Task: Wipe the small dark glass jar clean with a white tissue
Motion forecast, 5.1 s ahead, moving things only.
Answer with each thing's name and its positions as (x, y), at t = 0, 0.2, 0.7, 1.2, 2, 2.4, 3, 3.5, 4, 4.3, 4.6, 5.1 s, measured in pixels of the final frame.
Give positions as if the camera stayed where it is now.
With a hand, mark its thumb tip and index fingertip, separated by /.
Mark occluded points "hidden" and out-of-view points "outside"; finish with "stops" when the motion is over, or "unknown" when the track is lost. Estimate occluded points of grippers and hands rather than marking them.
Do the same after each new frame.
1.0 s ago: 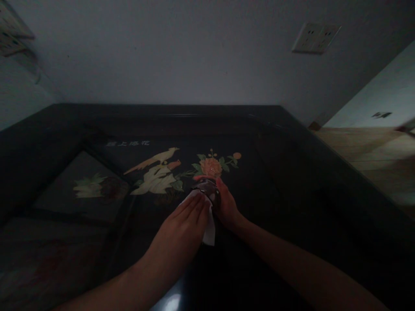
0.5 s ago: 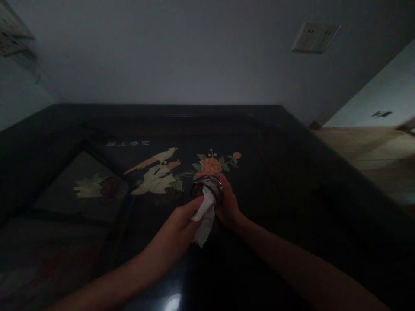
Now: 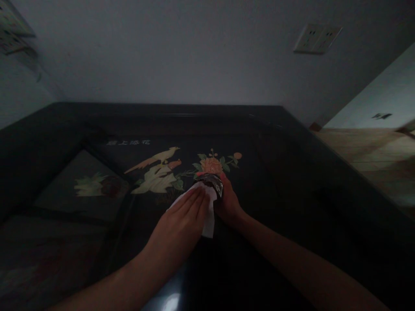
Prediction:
white tissue: (207, 208) (209, 209) (209, 210) (206, 215) (195, 198) (210, 208) (206, 209) (208, 211) (209, 217) stops
left hand: (195, 214)/(209, 198) (196, 217)/(210, 201) (210, 221)/(221, 216) (198, 211)/(207, 211) (206, 203)/(208, 201) (201, 212)/(214, 204) (198, 208)/(209, 200) (199, 222)/(216, 217) (200, 212)/(211, 207) (199, 216)/(210, 206) (203, 223)/(219, 215) (198, 215)/(211, 205)

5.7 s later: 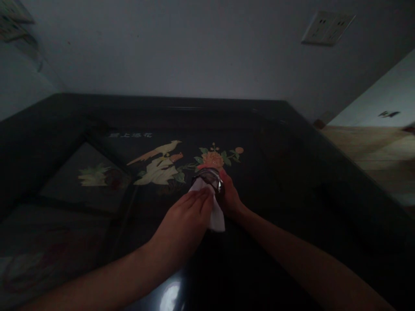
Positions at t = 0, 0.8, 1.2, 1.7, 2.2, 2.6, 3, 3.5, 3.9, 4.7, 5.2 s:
white tissue: (213, 206) (211, 202) (210, 201) (214, 202) (206, 198) (216, 207) (214, 203) (209, 201) (211, 197) (214, 204) (215, 201)
left hand: (201, 210)/(213, 198) (202, 207)/(213, 194) (200, 204)/(211, 193) (213, 218)/(222, 201) (196, 202)/(209, 189) (201, 213)/(221, 199) (200, 211)/(217, 198) (196, 207)/(212, 191) (210, 211)/(225, 195) (197, 209)/(212, 196) (209, 217)/(221, 207)

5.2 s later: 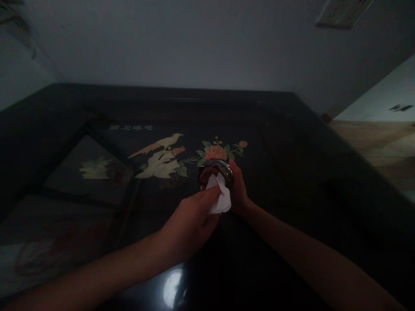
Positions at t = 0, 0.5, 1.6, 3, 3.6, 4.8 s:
white tissue: (219, 195) (211, 198) (210, 198) (217, 197) (215, 199) (215, 187)
left hand: (213, 211)/(225, 202) (197, 195)/(214, 187) (200, 194)/(215, 188) (198, 205)/(219, 193) (202, 207)/(219, 203) (214, 203)/(227, 192)

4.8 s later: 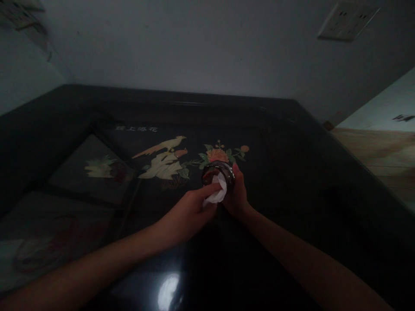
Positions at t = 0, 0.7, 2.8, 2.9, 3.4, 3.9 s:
white tissue: (217, 190) (217, 194) (214, 197) (211, 195) (214, 195) (218, 199)
left hand: (216, 206)/(228, 195) (215, 210)/(226, 198) (198, 198)/(215, 193) (197, 195)/(213, 189) (209, 207)/(226, 199) (203, 201)/(217, 194)

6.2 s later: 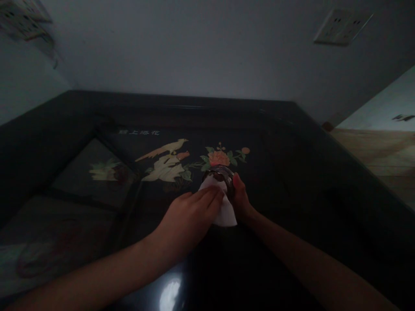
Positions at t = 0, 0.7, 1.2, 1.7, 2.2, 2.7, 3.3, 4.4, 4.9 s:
white tissue: (222, 205) (221, 202) (222, 202) (221, 203) (222, 196) (216, 190) (217, 194) stops
left hand: (207, 206)/(222, 195) (209, 213)/(232, 206) (207, 205)/(221, 195) (203, 210)/(222, 197) (211, 208)/(225, 204) (203, 198)/(218, 184) (216, 208)/(225, 207) (218, 204)/(225, 209) (205, 198)/(220, 186)

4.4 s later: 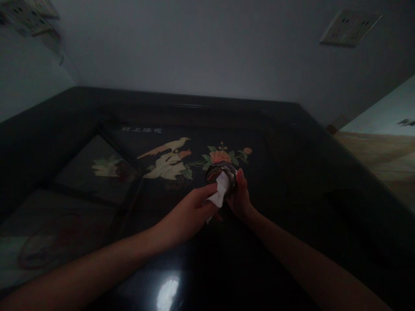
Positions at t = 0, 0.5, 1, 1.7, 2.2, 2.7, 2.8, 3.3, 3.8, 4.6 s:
white tissue: (219, 191) (219, 193) (223, 201) (219, 194) (223, 197) (218, 199) (218, 197) (222, 202) (220, 201) (225, 202)
left hand: (219, 202)/(226, 207) (205, 196)/(221, 185) (214, 212)/(226, 210) (207, 195)/(221, 185) (215, 209)/(232, 198) (205, 204)/(222, 194) (204, 198)/(221, 189) (213, 213)/(227, 208) (208, 211)/(222, 202) (215, 212)/(229, 206)

